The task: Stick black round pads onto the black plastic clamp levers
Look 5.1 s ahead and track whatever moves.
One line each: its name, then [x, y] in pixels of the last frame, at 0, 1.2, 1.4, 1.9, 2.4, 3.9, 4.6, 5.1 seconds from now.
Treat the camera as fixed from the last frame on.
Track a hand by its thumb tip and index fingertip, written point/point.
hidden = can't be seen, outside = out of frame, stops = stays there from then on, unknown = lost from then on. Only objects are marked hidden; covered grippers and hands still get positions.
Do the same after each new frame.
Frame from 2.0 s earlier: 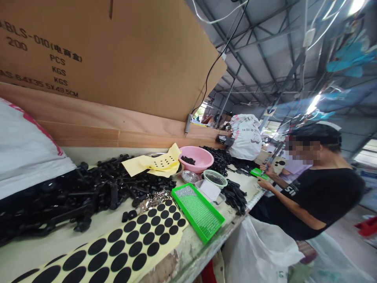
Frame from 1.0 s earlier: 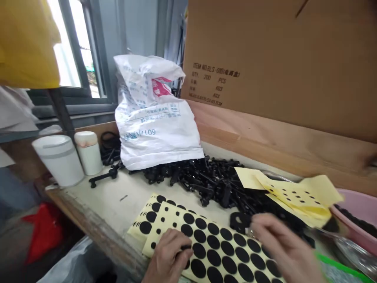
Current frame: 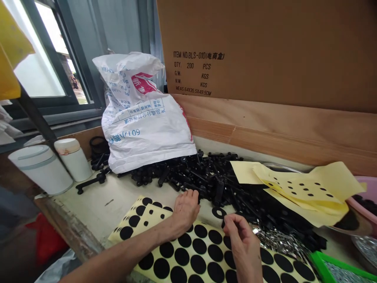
black plastic clamp lever: [191, 191] [176, 234] [166, 225] [165, 226] [166, 227] [165, 228] [166, 231] [161, 233]
black round adhesive pad: [219, 212] [204, 210] [184, 229] [173, 241] [171, 242] [174, 243] [172, 245] [165, 248]
left hand: [202, 209]/[200, 201] [177, 242]/[180, 247] [166, 229]/[170, 232] [166, 228]/[172, 228] [166, 230]/[173, 228] [172, 238]/[174, 229] [171, 238]/[175, 231] [161, 237]/[167, 231]
right hand: [227, 215]/[228, 222] [208, 225]/[209, 221] [193, 227]/[196, 246] [181, 234]/[182, 251] [178, 236]/[180, 251] [180, 237]/[181, 251] [192, 230]/[187, 238] [177, 240]/[170, 244]

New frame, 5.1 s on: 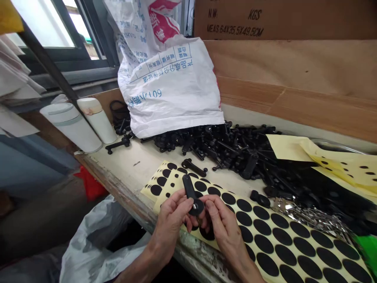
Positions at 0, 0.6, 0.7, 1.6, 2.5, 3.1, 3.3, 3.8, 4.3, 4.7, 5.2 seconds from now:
black plastic clamp lever: [195, 167] [195, 167] [195, 167] [195, 167] [195, 167] [196, 175] [195, 184] stops
black round adhesive pad: [187, 221] [187, 221] [187, 221] [183, 227] [208, 202] [216, 190] [211, 196] [202, 197] stops
left hand: [193, 197]/[196, 193] [168, 216]/[174, 212] [170, 218]/[177, 214] [164, 221]/[169, 223] [198, 187]/[201, 189] [197, 168]/[197, 175] [197, 180]/[198, 185] stops
right hand: [208, 202]/[199, 204] [188, 207]/[186, 210] [184, 213]/[182, 213] [181, 227]/[182, 231] [220, 197]/[222, 207] [231, 192]/[229, 203] [215, 197]/[215, 210] [213, 197]/[212, 211] [211, 196]/[211, 208] [212, 197]/[213, 209] [209, 195]/[209, 206]

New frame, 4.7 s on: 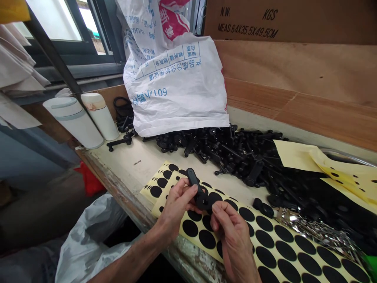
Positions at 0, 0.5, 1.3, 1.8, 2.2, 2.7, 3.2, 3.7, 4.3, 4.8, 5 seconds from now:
black plastic clamp lever: [196, 188] [196, 188] [196, 188] [195, 188] [195, 189] [138, 204] hidden hidden hidden hidden hidden
black round adhesive pad: [194, 190] [194, 190] [194, 190] [194, 190] [194, 190] [194, 190] [194, 190] [194, 190] [193, 193] [201, 187] [208, 186]
left hand: [197, 184]/[199, 187] [198, 185]/[200, 188] [199, 187]/[201, 186] [205, 195]/[200, 188] [202, 193]/[200, 188] [144, 214]/[147, 206] [191, 199]/[197, 191] [192, 200]/[194, 191] [190, 206]/[191, 194] [192, 184]/[191, 191] [197, 183]/[196, 190]
right hand: [215, 204]/[214, 217] [211, 201]/[211, 212] [211, 200]/[210, 211] [217, 204]/[209, 206] [221, 198]/[212, 197] [203, 213]/[200, 215] [203, 193]/[200, 191] [201, 193]/[199, 194] [199, 197]/[198, 202] [213, 185]/[209, 180] [214, 185]/[211, 192]

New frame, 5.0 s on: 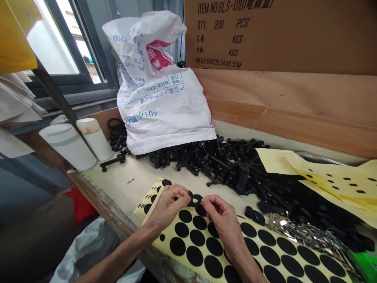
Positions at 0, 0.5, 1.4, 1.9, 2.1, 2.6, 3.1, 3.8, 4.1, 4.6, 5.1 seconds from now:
black plastic clamp lever: hidden hidden [198, 192] [176, 194] [179, 197] stops
black round adhesive pad: [195, 200] [202, 197] [216, 174] [197, 202] [190, 207] stops
left hand: [188, 198]/[188, 204] [194, 188]/[195, 194] [194, 195]/[196, 189] [180, 189]/[184, 193] [179, 192]/[187, 196] [182, 193]/[188, 198] [182, 193]/[189, 197] [183, 194]/[189, 198] [185, 196]/[189, 197] [188, 206]/[188, 198] [187, 208]/[187, 197]
right hand: [203, 199]/[202, 205] [210, 196]/[210, 203] [204, 202]/[215, 182] [208, 203]/[207, 210] [197, 205]/[198, 218] [194, 206]/[195, 218] [193, 206]/[194, 216] [193, 207]/[194, 216] [194, 206]/[194, 216] [201, 210]/[195, 211] [203, 215]/[197, 204]

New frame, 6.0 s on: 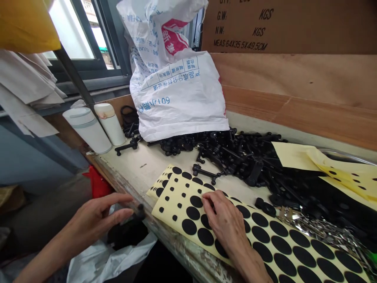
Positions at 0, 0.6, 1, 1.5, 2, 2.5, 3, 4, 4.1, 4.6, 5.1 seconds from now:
black plastic clamp lever: [206, 173] [206, 173] [206, 173] [206, 173] [206, 173] [206, 173] [206, 170] [194, 180] stops
black round adhesive pad: [196, 201] [196, 201] [195, 203] [200, 192] [209, 186] [211, 185] [231, 175] [217, 182] [210, 186] [203, 190] [202, 191]
left hand: [137, 209]/[139, 199] [193, 214]/[197, 201] [191, 215]/[192, 208] [195, 189]/[195, 194] [206, 185]/[205, 189] [207, 182]/[208, 187] [205, 171]/[211, 174] [197, 179]/[201, 182] stops
right hand: [207, 197]/[205, 199] [205, 201]/[202, 198] [202, 207]/[201, 211] [207, 191]/[207, 184] [216, 185]/[213, 186] [217, 186]/[217, 194] [240, 178]/[240, 187] [226, 186]/[225, 192] [220, 187]/[219, 197] [211, 188]/[211, 199] [210, 188]/[210, 198]

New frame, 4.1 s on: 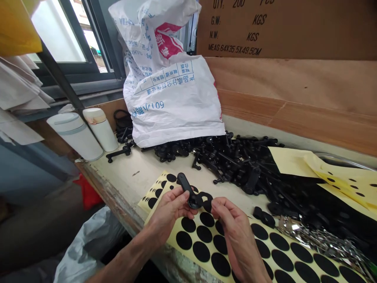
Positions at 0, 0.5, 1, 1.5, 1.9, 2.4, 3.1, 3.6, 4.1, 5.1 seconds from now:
black plastic clamp lever: [188, 190] [189, 191] [188, 191] [189, 191] [188, 191] [186, 196] [147, 217] hidden hidden hidden
black round adhesive pad: [204, 199] [197, 202] [196, 203] [196, 204] [196, 204] [196, 206] hidden hidden hidden hidden
black round adhesive pad: [188, 224] [188, 224] [188, 224] [188, 224] [188, 224] [188, 224] [188, 224] [188, 224] [186, 226] [222, 205]
left hand: [191, 192]/[196, 195] [191, 192]/[196, 195] [191, 193]/[197, 195] [191, 194]/[198, 192] [191, 195]/[196, 191] [196, 203]/[194, 194] [154, 230]/[161, 219] [183, 263]/[187, 233] [185, 268]/[188, 232] [217, 194]/[218, 206]
right hand: [215, 200]/[215, 211] [206, 201]/[206, 213] [205, 200]/[205, 212] [204, 201]/[205, 213] [205, 201]/[205, 213] [203, 206]/[207, 214] [202, 206]/[198, 211] [194, 226]/[198, 230] [193, 230]/[193, 238] [230, 210]/[228, 218]

